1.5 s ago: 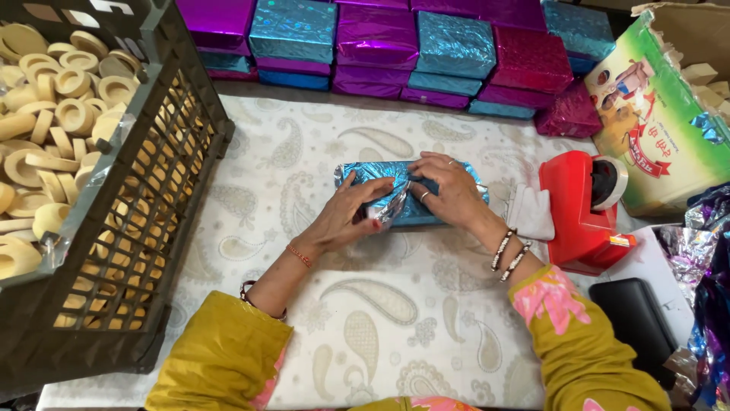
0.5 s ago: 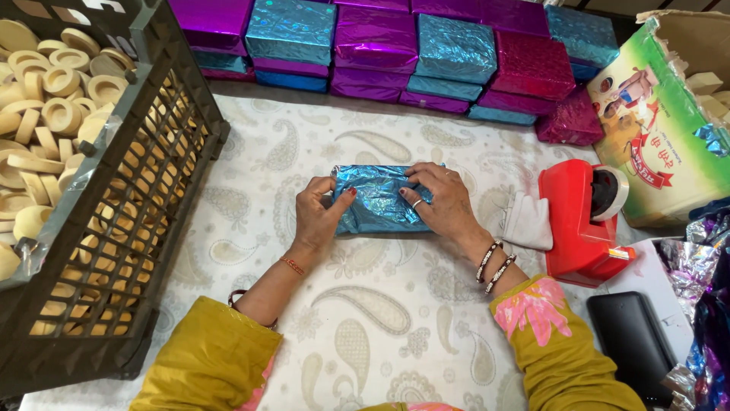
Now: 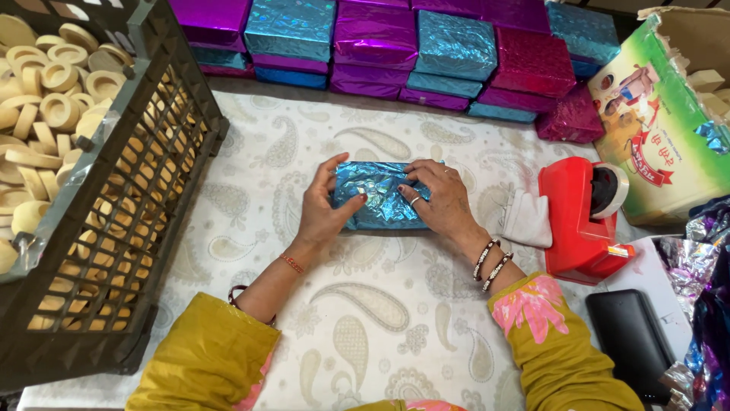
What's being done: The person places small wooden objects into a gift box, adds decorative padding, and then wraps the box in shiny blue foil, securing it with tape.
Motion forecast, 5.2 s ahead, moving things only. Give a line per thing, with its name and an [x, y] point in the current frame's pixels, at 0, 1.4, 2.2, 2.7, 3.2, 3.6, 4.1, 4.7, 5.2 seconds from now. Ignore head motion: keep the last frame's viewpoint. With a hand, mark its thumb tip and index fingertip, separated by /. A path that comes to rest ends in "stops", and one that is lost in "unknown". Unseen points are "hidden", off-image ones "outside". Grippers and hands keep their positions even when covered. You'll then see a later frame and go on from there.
box wrapped in shiny blue foil: [394, 196] [392, 196] [411, 204] [410, 205] [409, 204] [410, 204] [399, 207] [403, 197] [419, 185]
left hand: [365, 197]/[349, 158] [380, 195]/[373, 159] [392, 191]/[380, 175] [391, 190]/[380, 175] [392, 192]/[380, 176] [392, 191]/[381, 176] [385, 201]/[365, 163] [408, 206]/[357, 171] [413, 232]/[377, 176]
right hand: [402, 192]/[409, 182] [403, 190]/[409, 181] [459, 157]/[463, 150] [442, 186]/[444, 169] [449, 191]/[456, 183] [444, 188]/[451, 191] [427, 185]/[443, 187] [418, 199]/[416, 187] [408, 215]/[415, 182]

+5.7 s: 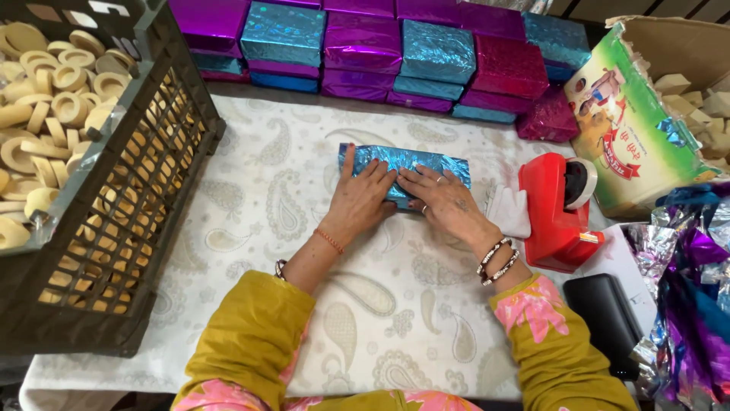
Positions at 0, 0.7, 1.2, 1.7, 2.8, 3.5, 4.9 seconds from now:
left hand: [391, 209]/[392, 171] [359, 186]/[365, 154] [360, 181]/[360, 180] [378, 205]/[394, 181] [384, 204]/[394, 186] [394, 206]/[390, 166] [393, 209]/[388, 171]
right hand: [410, 208]/[400, 178] [420, 209]/[400, 182] [419, 208]/[399, 185] [415, 208]/[401, 186] [437, 190]/[438, 183] [413, 203]/[407, 185] [615, 210]/[625, 211]

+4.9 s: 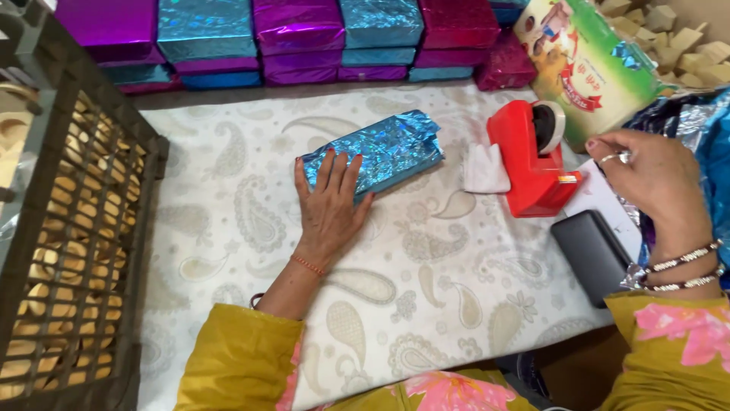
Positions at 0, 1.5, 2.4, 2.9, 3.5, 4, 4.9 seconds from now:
left hand: [371, 194]/[357, 156] [370, 197]/[361, 167] [370, 196]/[362, 168] [371, 196]/[363, 168] [373, 188]/[355, 172] [364, 184]/[353, 157] [343, 173]/[346, 168]
right hand: [590, 149]/[598, 147] [383, 180]/[371, 161] [413, 166]/[392, 155] [429, 160]/[404, 142] [431, 160]/[417, 157] [414, 167]/[395, 150] [411, 166]/[395, 157]

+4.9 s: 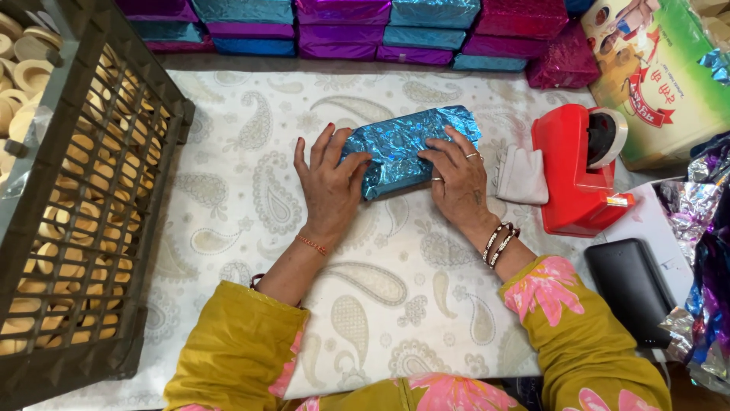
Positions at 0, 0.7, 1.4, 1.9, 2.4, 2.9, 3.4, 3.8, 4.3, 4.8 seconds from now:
box wrapped in shiny blue foil: [403, 151] [401, 150] [405, 153] [392, 147] [395, 151] [390, 166] [412, 158] [416, 173] [406, 170] [404, 172]
left hand: [366, 165]/[369, 160] [401, 197]/[401, 157] [399, 190]/[389, 155] [405, 195]/[388, 170] [342, 143]/[348, 137] [368, 156]/[344, 138] [390, 174]/[370, 119] [363, 187]/[379, 150] [410, 194]/[384, 155] [399, 185]/[383, 164]
right hand: [438, 166]/[423, 154] [438, 165]/[425, 144] [478, 141]/[477, 170] [437, 150]/[440, 155] [429, 158]/[433, 152] [414, 171]/[422, 145] [422, 173]/[447, 126] [419, 182]/[443, 142] [407, 198]/[429, 148] [411, 186]/[422, 165]

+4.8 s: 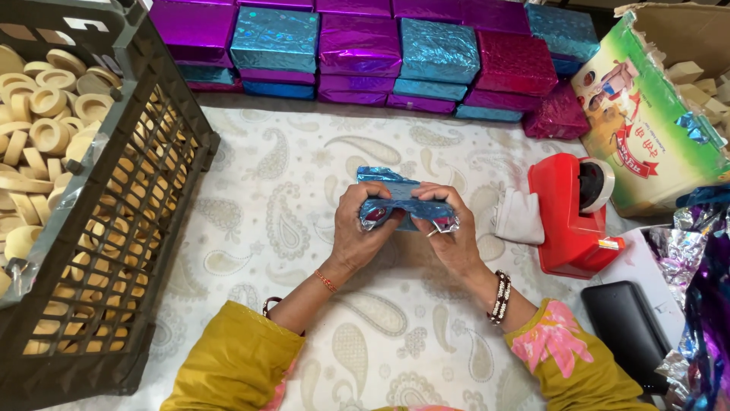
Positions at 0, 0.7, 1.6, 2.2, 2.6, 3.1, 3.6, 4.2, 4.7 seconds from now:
left hand: [400, 217]/[385, 197] [390, 214]/[377, 204] [389, 212]/[379, 215] [399, 215]/[374, 177] [400, 215]/[393, 188] [400, 207]/[392, 196] stops
right hand: [411, 218]/[422, 200] [416, 212]/[424, 201] [415, 211]/[422, 200] [417, 212]/[423, 200] [412, 217]/[419, 203] [413, 219]/[425, 183] [434, 216]/[455, 191] [443, 207]/[448, 203] [447, 215]/[447, 206]

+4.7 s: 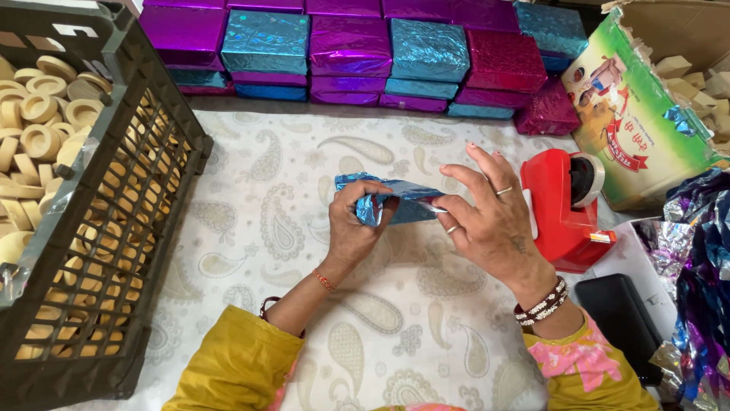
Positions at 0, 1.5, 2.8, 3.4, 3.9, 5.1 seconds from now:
left hand: [395, 203]/[388, 193] [394, 204]/[387, 194] [377, 188]/[373, 183] [391, 198]/[386, 193] [398, 201]/[389, 195] [384, 209]/[378, 204]
right hand: [442, 215]/[442, 206] [444, 203]/[456, 199] [416, 207]/[431, 193] [419, 208]/[429, 201] [420, 206]/[422, 199] [418, 204]/[416, 191]

